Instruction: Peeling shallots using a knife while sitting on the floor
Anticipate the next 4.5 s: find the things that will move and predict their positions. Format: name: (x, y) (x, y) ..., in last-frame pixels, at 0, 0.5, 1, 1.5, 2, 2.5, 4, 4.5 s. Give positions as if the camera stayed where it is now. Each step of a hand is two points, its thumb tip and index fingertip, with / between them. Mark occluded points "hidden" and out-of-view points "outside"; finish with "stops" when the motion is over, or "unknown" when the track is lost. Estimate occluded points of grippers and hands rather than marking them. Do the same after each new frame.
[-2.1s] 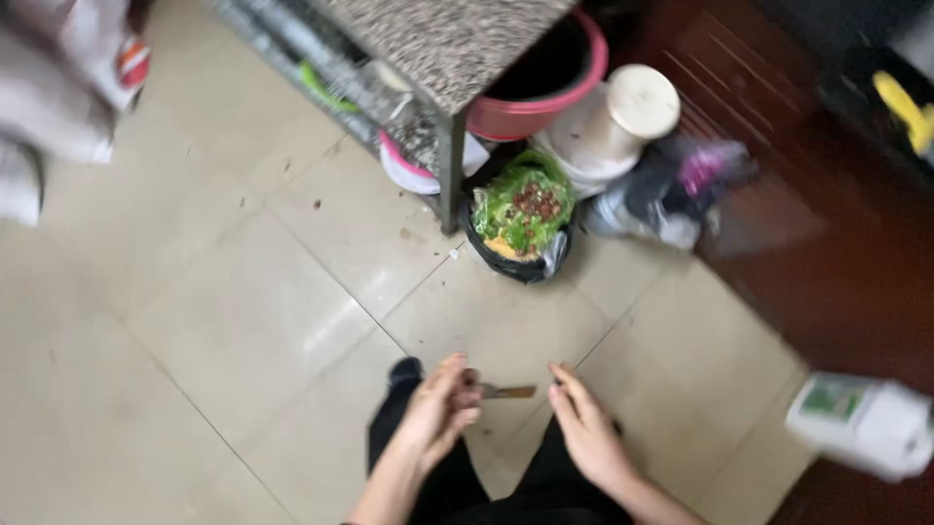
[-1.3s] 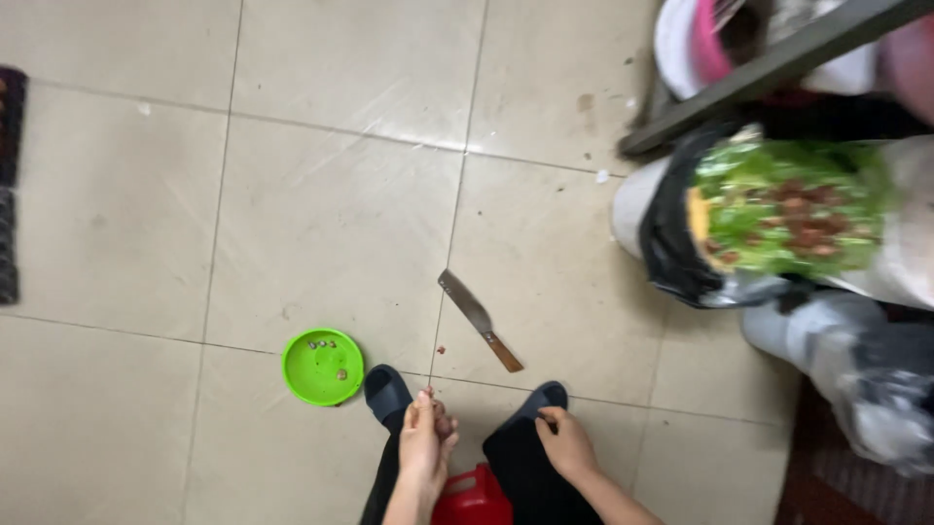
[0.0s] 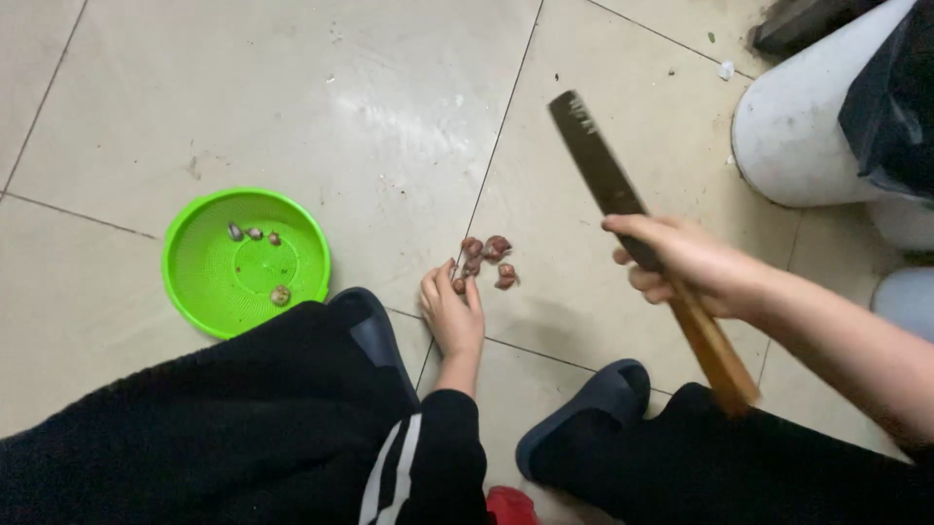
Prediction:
wooden-handled knife: (652, 255) (853, 399) (806, 372) (813, 388) (822, 360) (815, 354) (833, 298) (882, 319)
small shallot: (460, 283) (457, 296) (458, 289) (473, 275) (481, 270) (572, 217) (808, 276) (798, 259)
left hand: (475, 280)/(453, 263) (461, 297)/(454, 287) (455, 308)/(460, 296) (506, 290)/(505, 277) (505, 270)/(495, 268) (569, 207)/(580, 203) (807, 288)/(818, 283) (791, 271)/(795, 236)
right hand: (609, 213)/(609, 232) (823, 341)/(753, 335) (772, 319)/(708, 311) (778, 348)/(730, 342) (784, 334)/(731, 328) (854, 269)/(729, 301) (832, 347)/(829, 242) (914, 283)/(861, 340)

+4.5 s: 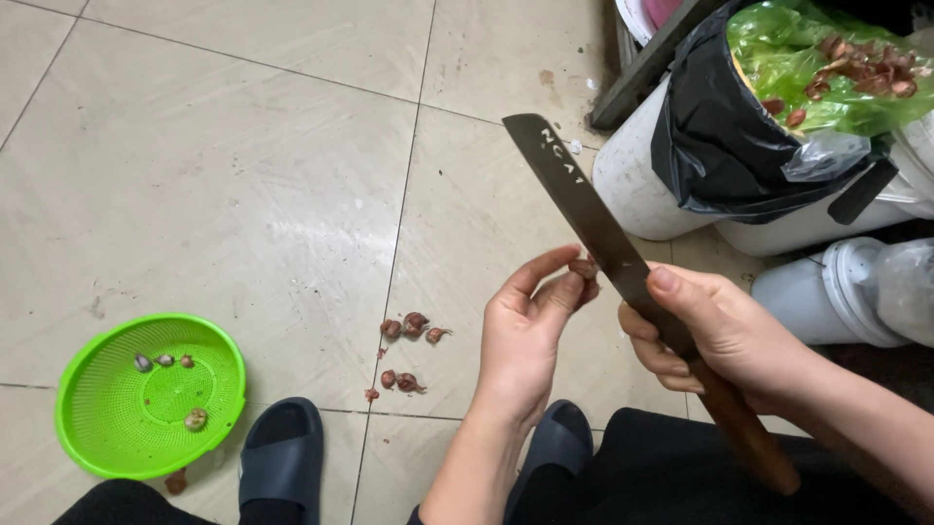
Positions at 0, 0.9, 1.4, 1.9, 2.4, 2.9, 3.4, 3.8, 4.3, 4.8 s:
wooden-handled knife: (652, 303) (577, 339) (473, 379) (459, 376) (402, 371) (399, 361) (400, 360) (400, 362) (398, 359) (417, 355)
small shallot: (582, 271) (513, 293) (400, 351) (371, 350) (380, 330) (378, 327) (370, 324) (372, 324) (375, 321) (377, 330)
left hand: (576, 281)/(580, 255) (501, 290)/(510, 281) (399, 362)/(390, 343) (380, 359)/(372, 341) (384, 335)/(371, 326) (377, 328)/(370, 320) (373, 329)/(364, 321) (374, 330)/(364, 318) (377, 328)/(366, 319) (374, 336)/(369, 321)
right hand: (653, 271)/(646, 324) (563, 313)/(525, 262) (435, 359)/(409, 343) (404, 339)/(410, 350) (384, 336)/(380, 348) (388, 320)/(389, 349) (386, 320)/(378, 345) (386, 326)/(386, 350) (380, 330)/(381, 338) (404, 312)/(397, 330)

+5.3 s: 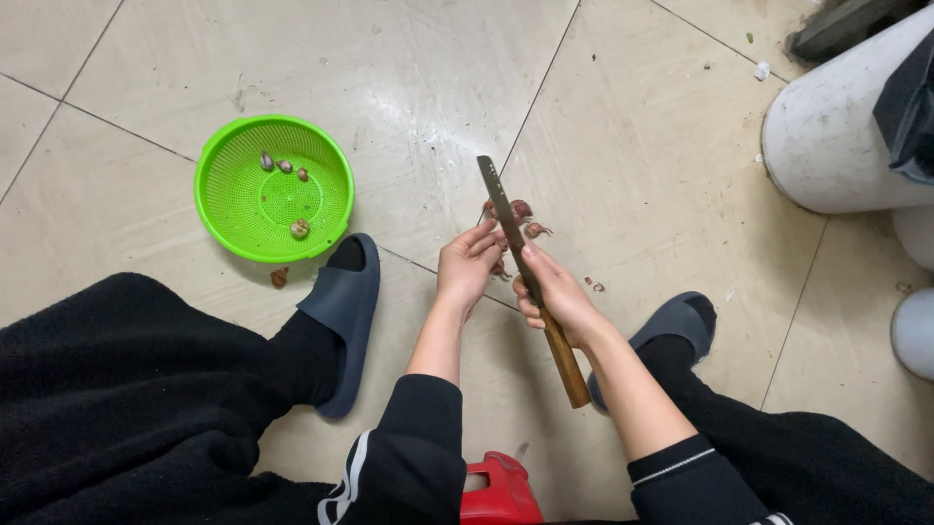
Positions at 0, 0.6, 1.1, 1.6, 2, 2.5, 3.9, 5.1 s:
wooden-handled knife: (533, 281) (540, 281) (539, 283) (529, 283) (538, 284) (567, 274) (548, 275) (572, 281)
round reddish shallot: (490, 209) (490, 209) (490, 209) (490, 209) (490, 209) (491, 213) (509, 237) (495, 245)
left hand: (502, 248)/(491, 220) (500, 246)/(475, 221) (491, 245)/(490, 232) (491, 246)/(487, 235) (494, 246)/(494, 237) (491, 209)/(488, 200) (516, 243)/(516, 225) (503, 256)/(504, 237)
right hand: (525, 243)/(511, 240) (537, 235)/(526, 266) (535, 240)/(524, 256) (523, 242)/(508, 253) (535, 241)/(518, 265) (580, 232)/(559, 242) (545, 240)/(533, 236) (574, 233)/(560, 248)

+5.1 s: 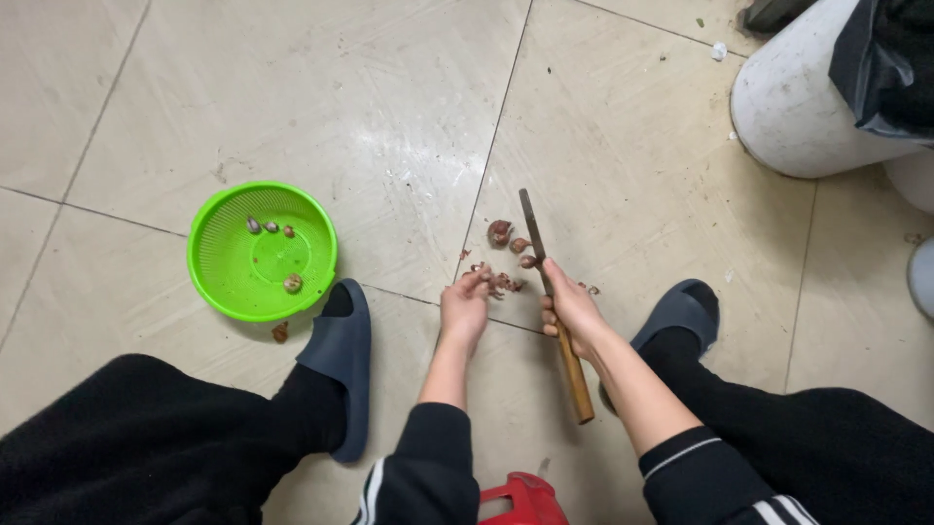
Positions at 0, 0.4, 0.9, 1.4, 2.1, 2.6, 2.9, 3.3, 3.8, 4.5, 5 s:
wooden-handled knife: (555, 303) (540, 300) (525, 301) (533, 303) (524, 303) (536, 305) (516, 298) (521, 298) (538, 304) (519, 303) (519, 304)
round reddish shallot: (483, 273) (501, 260) (490, 264) (495, 263) (490, 262) (481, 260) (488, 263) (488, 268) (482, 271) stops
left hand: (488, 286)/(487, 266) (495, 267)/(490, 254) (496, 275)/(492, 262) (494, 270)/(492, 255) (492, 266)/(484, 260) (478, 259)/(481, 251) (489, 263)/(482, 258) (485, 268)/(485, 261) stops
right hand: (546, 258)/(539, 271) (530, 257)/(524, 275) (504, 272)/(508, 256) (518, 260)/(513, 265) (510, 269)/(501, 268) (526, 260)/(509, 277) (508, 257)/(498, 273) (508, 263)/(501, 266) (527, 257)/(516, 276) (502, 271)/(495, 265) (505, 274)/(496, 277)

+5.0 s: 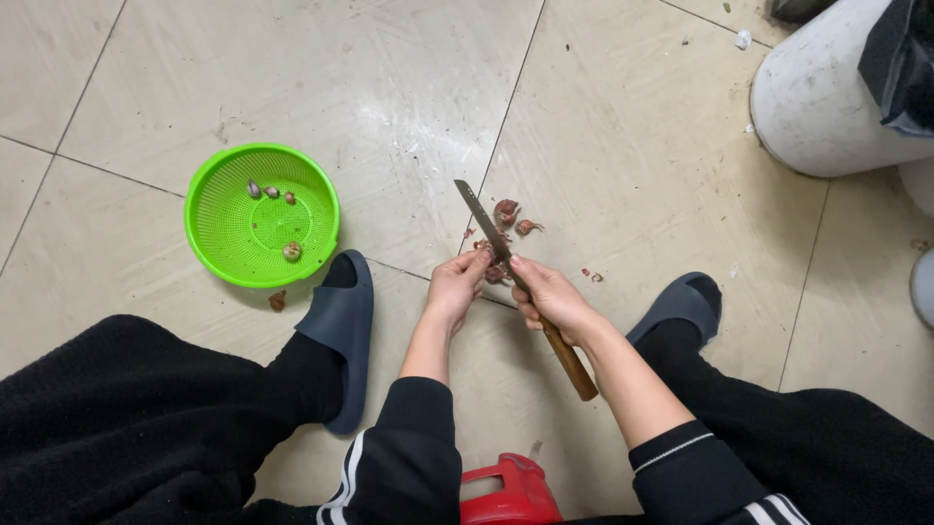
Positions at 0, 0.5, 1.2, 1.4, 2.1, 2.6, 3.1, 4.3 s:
right hand: (514, 257)/(504, 260) (522, 254)/(510, 276) (515, 250)/(503, 261) (516, 251)/(508, 262) (503, 258)/(499, 251) (512, 254)/(506, 259) (493, 279)/(497, 256) (498, 266)/(498, 251)

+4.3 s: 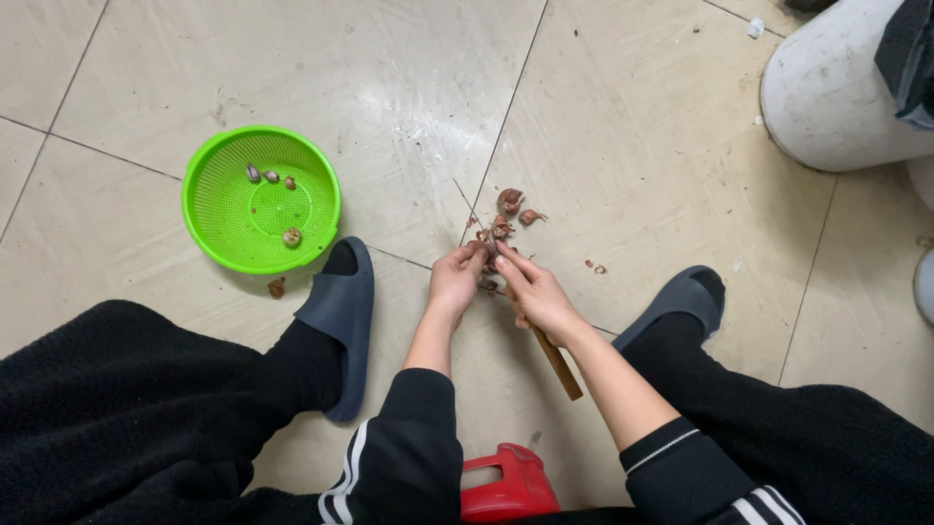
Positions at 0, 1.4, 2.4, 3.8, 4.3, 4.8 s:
wooden-handled knife: (517, 289) (530, 285) (582, 279) (513, 283) (550, 284) (513, 278)
pointed reddish shallot: (528, 216) (528, 216) (540, 212) (488, 246) stops
left hand: (481, 250)/(481, 244) (457, 236)/(472, 226) (530, 210)/(532, 218) (492, 251)/(485, 244) (474, 252)/(473, 239) (483, 250)/(482, 244)
right hand: (500, 258)/(500, 243) (521, 242)/(520, 244) (595, 230)/(579, 249) (499, 253)/(495, 240) (552, 224)/(525, 256) (505, 241)/(497, 257)

